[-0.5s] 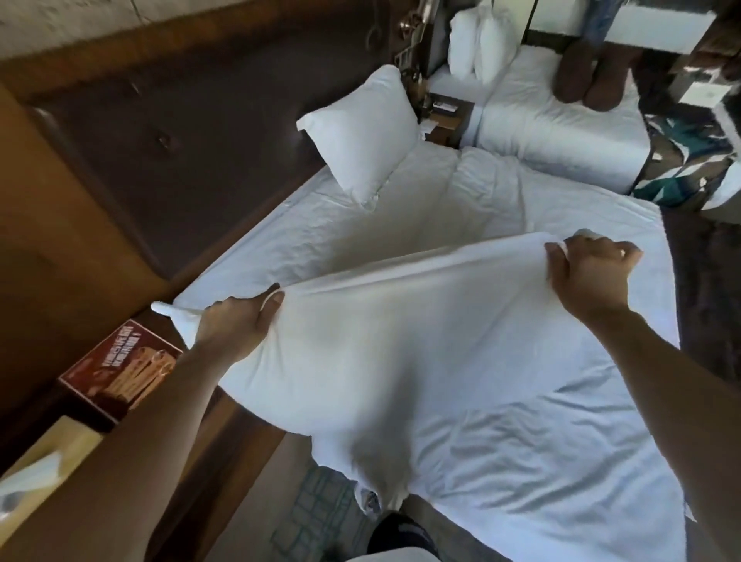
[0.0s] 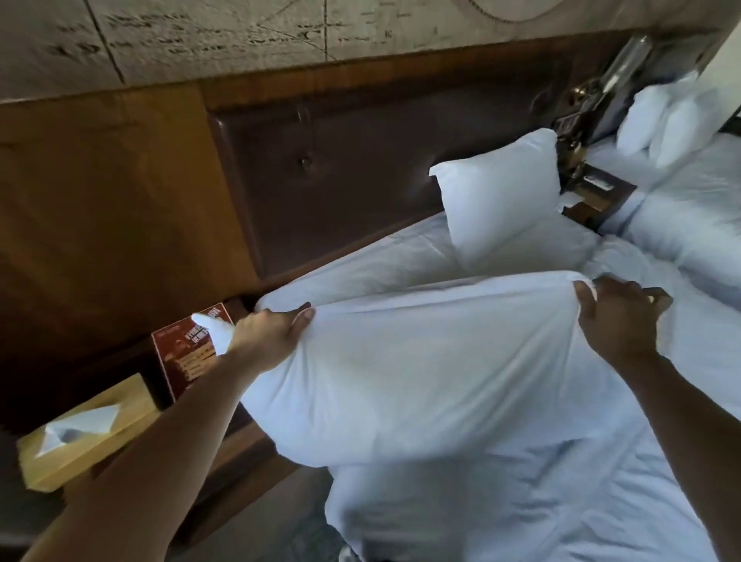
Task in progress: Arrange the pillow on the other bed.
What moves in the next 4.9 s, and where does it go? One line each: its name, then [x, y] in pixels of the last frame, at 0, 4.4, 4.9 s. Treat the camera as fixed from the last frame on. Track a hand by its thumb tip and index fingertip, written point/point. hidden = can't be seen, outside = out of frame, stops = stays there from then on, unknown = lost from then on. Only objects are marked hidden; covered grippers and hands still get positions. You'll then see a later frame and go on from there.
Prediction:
white pillow: [428, 371] [381, 211] [393, 219]
left hand: [313, 309]/[315, 300] [421, 204]/[420, 188] [429, 211]/[414, 207]
right hand: [591, 277]/[606, 297] [420, 179]/[425, 173] unknown

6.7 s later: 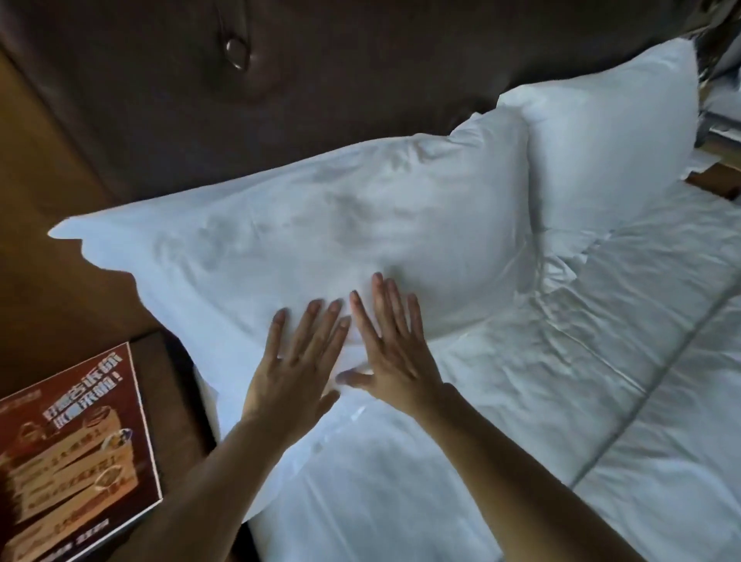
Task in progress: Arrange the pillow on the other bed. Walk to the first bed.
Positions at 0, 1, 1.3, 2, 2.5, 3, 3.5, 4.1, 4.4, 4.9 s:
white pillow: [324, 249] [333, 266] stops

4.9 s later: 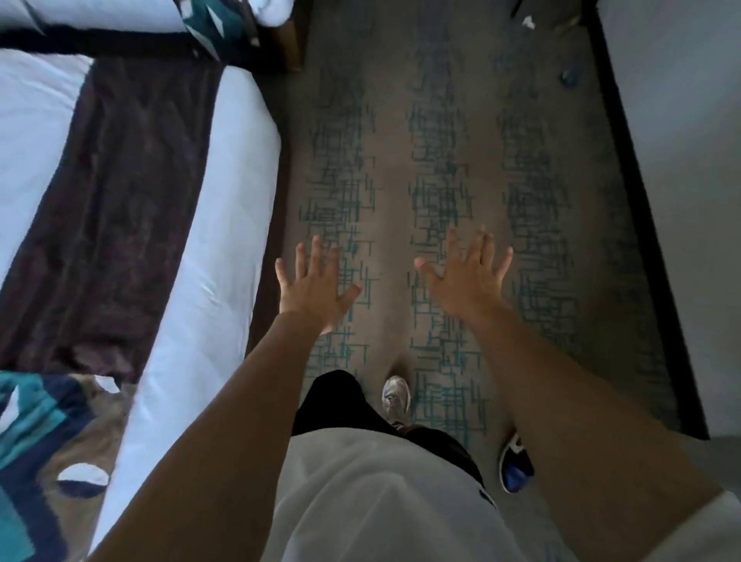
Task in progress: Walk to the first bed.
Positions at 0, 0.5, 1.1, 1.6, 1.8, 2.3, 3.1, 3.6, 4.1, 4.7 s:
left hand: [358, 280]/[333, 242] [332, 144]/[305, 120] [275, 30]/[250, 17] outside outside outside outside outside outside outside
right hand: [420, 257]/[454, 228] [384, 120]/[413, 95] [329, 19]/[355, 5] outside outside outside outside outside outside outside

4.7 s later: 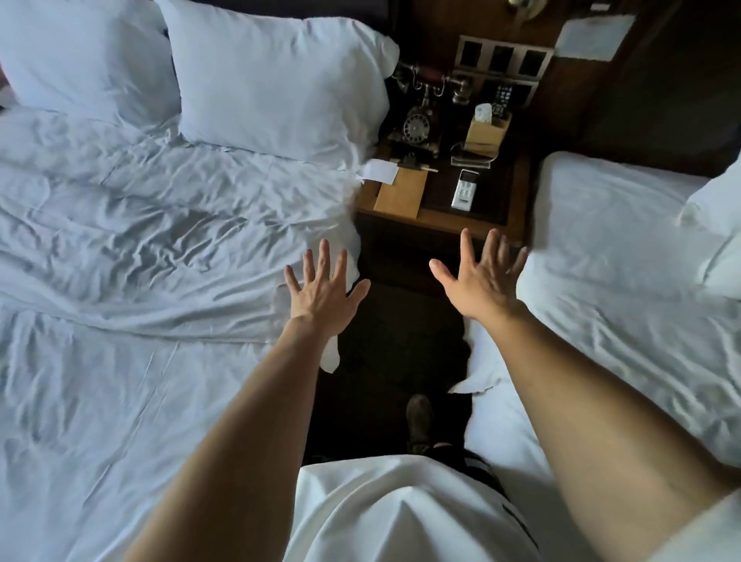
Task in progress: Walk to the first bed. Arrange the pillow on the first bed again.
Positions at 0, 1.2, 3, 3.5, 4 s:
white pillow: [284, 87] [284, 87] [305, 110] [298, 90] [281, 89]
left hand: [365, 279]/[341, 248] [241, 32]/[225, 10] unknown
right hand: [435, 259]/[469, 231] [333, 25]/[354, 22] [316, 42]/[337, 45] [259, 88]/[255, 70] [210, 89]/[195, 79]

